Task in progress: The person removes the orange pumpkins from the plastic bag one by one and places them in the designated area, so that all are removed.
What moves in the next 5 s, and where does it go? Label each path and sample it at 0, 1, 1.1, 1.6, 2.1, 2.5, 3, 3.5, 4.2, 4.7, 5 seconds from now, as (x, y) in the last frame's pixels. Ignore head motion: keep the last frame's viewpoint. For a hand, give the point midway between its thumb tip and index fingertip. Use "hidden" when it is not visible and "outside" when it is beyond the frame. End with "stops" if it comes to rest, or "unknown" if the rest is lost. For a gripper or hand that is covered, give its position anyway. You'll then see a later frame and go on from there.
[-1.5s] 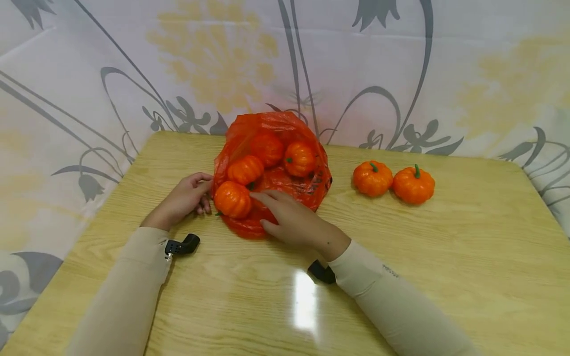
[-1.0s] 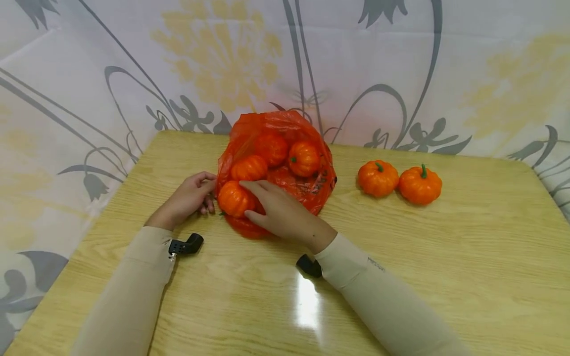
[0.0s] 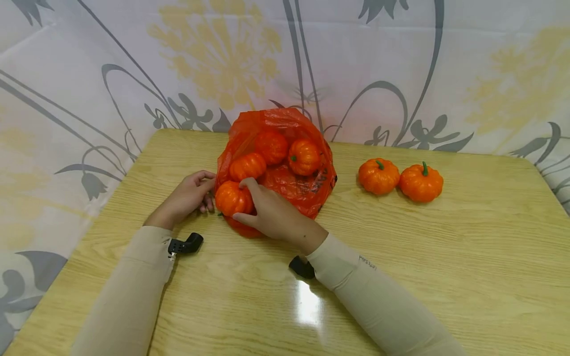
small orange pumpkin: (233, 199) (250, 194) (253, 194) (269, 194) (285, 196) (297, 198) (296, 199) (297, 200) (316, 199) (337, 198) (340, 198)
right hand: (239, 201) (258, 195) (261, 196) (277, 198) (290, 198) (302, 199) (301, 201) (302, 201) (321, 199) (343, 199) (347, 199)

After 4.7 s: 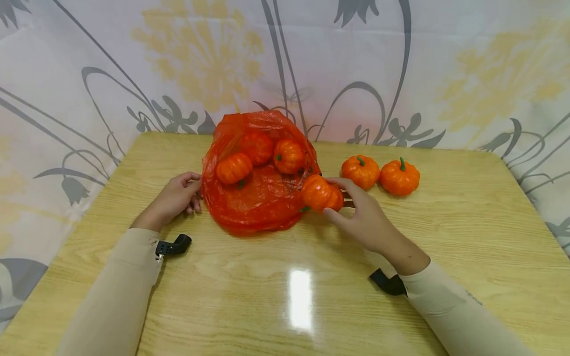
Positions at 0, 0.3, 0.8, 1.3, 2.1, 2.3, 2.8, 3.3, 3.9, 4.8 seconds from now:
right hand: (326, 195) (330, 195) (330, 196) (329, 196) (333, 192) (334, 192) (335, 185) (334, 187) (335, 188) (338, 191)

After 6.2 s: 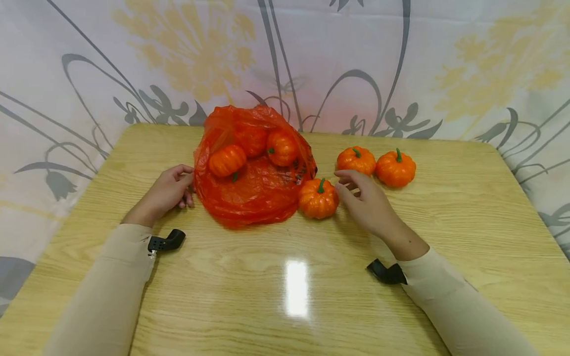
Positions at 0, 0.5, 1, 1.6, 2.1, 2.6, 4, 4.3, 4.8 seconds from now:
small orange pumpkin: (227, 160) (227, 160) (227, 160) (227, 160) (227, 160) (225, 163) (245, 167) (260, 175) (283, 180)
right hand: (337, 179) (331, 173) (300, 170) (269, 164) (244, 155) (226, 161) (251, 168) (264, 176) (289, 182)

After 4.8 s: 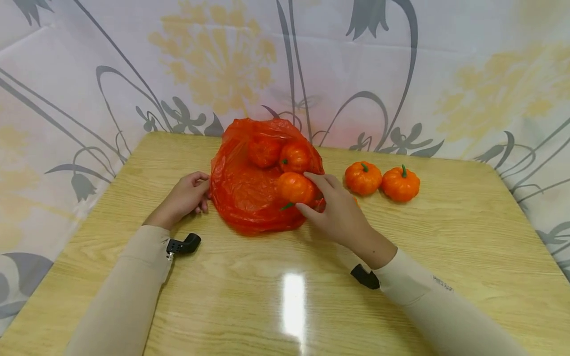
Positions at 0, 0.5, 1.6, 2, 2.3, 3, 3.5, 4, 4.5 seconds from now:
small orange pumpkin: (296, 189) (334, 189) (388, 187) (393, 188) (394, 191) (388, 203) stops
right hand: (303, 190) (341, 192) (393, 188) (401, 184) (403, 185) (395, 192) (396, 193) stops

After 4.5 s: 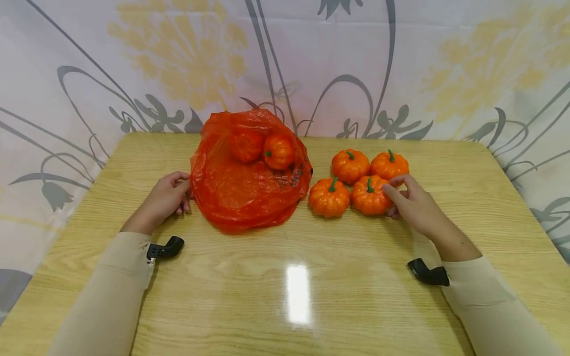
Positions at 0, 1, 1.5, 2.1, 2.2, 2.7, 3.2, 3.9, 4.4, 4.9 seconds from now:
right hand: (386, 185) (386, 188) (397, 176) (374, 189) (370, 192) (345, 196) (320, 190) (315, 180) (308, 174) (305, 167)

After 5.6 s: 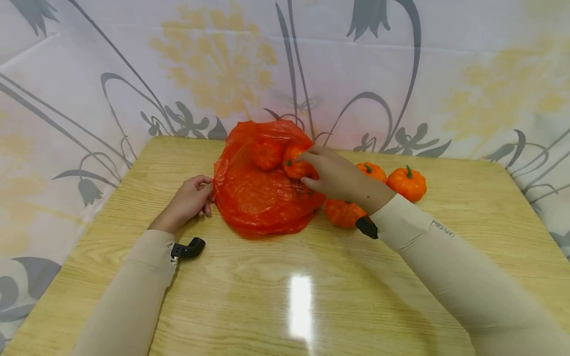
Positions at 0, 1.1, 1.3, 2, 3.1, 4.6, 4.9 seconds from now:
small orange pumpkin: (298, 161) (298, 165) (298, 165) (288, 176) (290, 168) (340, 198) (358, 202)
right hand: (300, 173) (299, 161) (300, 165) (292, 176) (293, 167) (341, 198) (358, 204)

